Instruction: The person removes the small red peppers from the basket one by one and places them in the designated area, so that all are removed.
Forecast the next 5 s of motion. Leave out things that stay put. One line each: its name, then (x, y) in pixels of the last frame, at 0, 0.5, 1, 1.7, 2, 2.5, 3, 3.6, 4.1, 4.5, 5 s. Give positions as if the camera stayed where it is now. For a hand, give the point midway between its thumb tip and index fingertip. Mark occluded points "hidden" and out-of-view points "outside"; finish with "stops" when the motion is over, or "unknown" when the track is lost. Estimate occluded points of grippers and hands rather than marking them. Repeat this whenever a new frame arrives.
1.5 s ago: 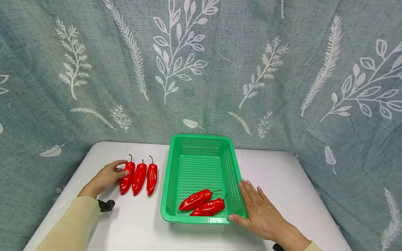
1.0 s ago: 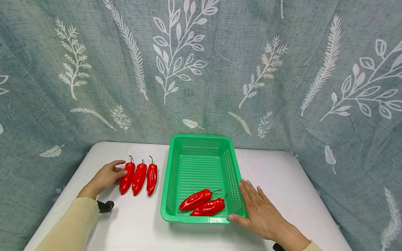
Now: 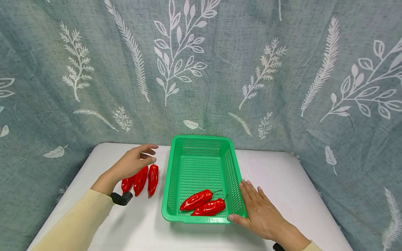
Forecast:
red pepper: (197, 200) (197, 200) (197, 200) (197, 200) (197, 200) (199, 198) (203, 189) (205, 177) (199, 171) (186, 168) (159, 167)
left hand: (163, 153) (200, 161) (215, 180) (214, 192) (213, 194) (213, 193) (215, 182) (214, 169) (207, 161) (194, 157) (168, 156)

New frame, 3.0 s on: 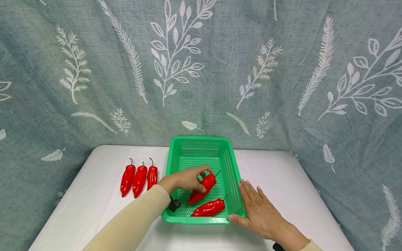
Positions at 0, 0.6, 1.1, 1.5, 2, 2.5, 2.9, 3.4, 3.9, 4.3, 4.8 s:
red pepper: (202, 189) (204, 178) (197, 172) (184, 168) (158, 168) (124, 166) (111, 173) (113, 176) (113, 180) stops
left hand: (214, 182) (213, 169) (205, 161) (192, 158) (166, 156) (135, 154) (122, 161) (122, 165) (122, 168) stops

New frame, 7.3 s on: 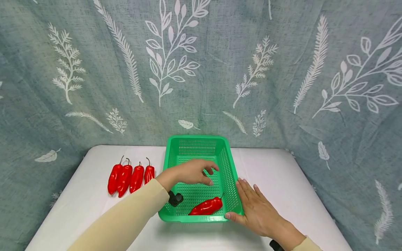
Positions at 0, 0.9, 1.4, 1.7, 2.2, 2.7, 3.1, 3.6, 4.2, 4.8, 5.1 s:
red pepper: (207, 207) (207, 207) (207, 207) (207, 207) (208, 183) (206, 171) (200, 167) (182, 161) (138, 156) (102, 166) (98, 171)
left hand: (220, 176) (221, 195) (219, 201) (219, 201) (217, 175) (214, 162) (207, 157) (188, 152) (146, 147) (112, 155) (107, 161)

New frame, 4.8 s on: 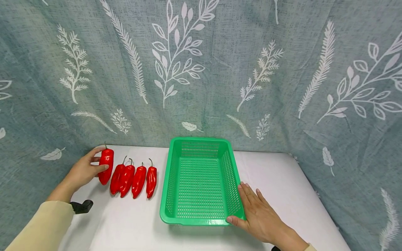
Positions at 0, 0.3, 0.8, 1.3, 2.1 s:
red pepper: (106, 166) (101, 171) (103, 176) stops
left hand: (115, 155) (111, 161) (112, 166) (113, 167) (115, 168)

